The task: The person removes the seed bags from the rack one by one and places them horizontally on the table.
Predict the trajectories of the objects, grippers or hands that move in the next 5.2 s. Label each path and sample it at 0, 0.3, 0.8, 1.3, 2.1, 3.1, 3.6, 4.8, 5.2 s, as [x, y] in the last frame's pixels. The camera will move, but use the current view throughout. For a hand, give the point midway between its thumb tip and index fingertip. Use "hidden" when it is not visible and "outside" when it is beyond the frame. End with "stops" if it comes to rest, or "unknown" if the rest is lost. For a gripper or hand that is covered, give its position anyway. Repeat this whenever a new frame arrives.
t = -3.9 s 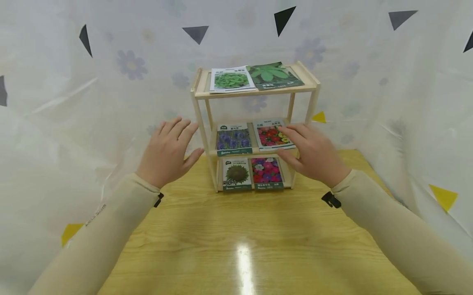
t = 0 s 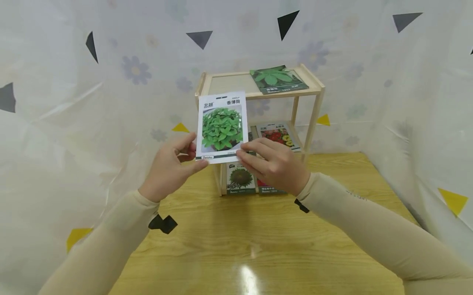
white mint seed packet: [222, 127] [220, 139] [204, 163] [192, 178] [181, 208] [176, 225] stops
left hand: [205, 145] [203, 160] [186, 175] [177, 189] [166, 215] [159, 234] stops
right hand: [240, 157] [235, 173] [220, 192] [207, 203] [191, 231] [185, 251] stops

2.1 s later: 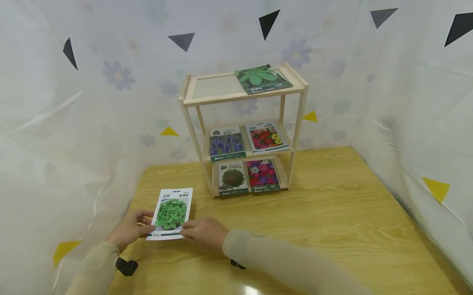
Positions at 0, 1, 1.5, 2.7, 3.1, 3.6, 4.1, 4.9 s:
white mint seed packet: [171, 213] [167, 232] stops
left hand: [157, 222] [152, 241] [153, 240] [154, 241] [153, 241] [156, 224] [173, 196] [213, 145]
right hand: [184, 236] [179, 257] [179, 258] [180, 260] [179, 258] [188, 243] [212, 218] [265, 143]

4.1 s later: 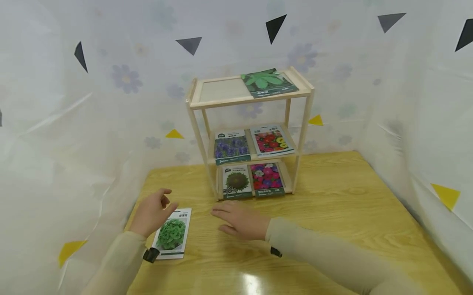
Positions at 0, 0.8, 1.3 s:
left hand: [177, 198] [219, 148] [245, 116]
right hand: [216, 220] [271, 147] [293, 105]

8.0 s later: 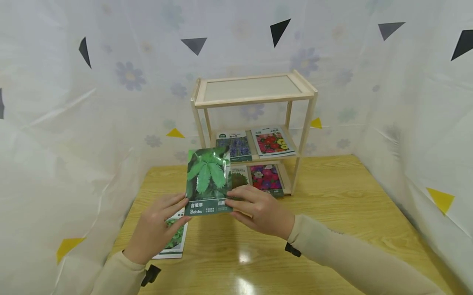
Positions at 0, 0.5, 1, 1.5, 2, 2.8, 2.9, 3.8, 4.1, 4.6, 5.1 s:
dark green mimosa seed packet: [209, 180] [206, 191] [207, 199] [207, 206] [206, 214] [204, 227] stops
left hand: [191, 209] [190, 219] [191, 227] [192, 230] [193, 236] [191, 248] [190, 248] [191, 253] [190, 253] [189, 252] [195, 247]
right hand: [229, 209] [226, 219] [226, 227] [225, 231] [223, 236] [219, 247] [218, 247] [218, 252] [218, 252] [217, 253] [218, 244]

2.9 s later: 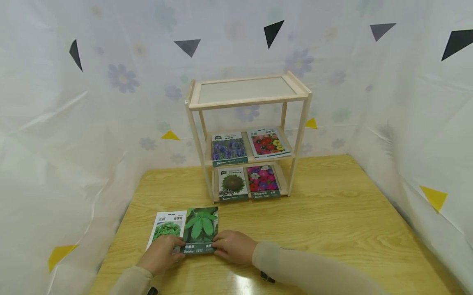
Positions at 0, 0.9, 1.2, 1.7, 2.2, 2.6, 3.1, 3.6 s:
left hand: [187, 252] [188, 257] [187, 256] [186, 256] [191, 251] [198, 228] [215, 189] [227, 170]
right hand: [215, 250] [215, 255] [215, 256] [214, 256] [215, 247] [224, 220] [237, 184] [248, 162]

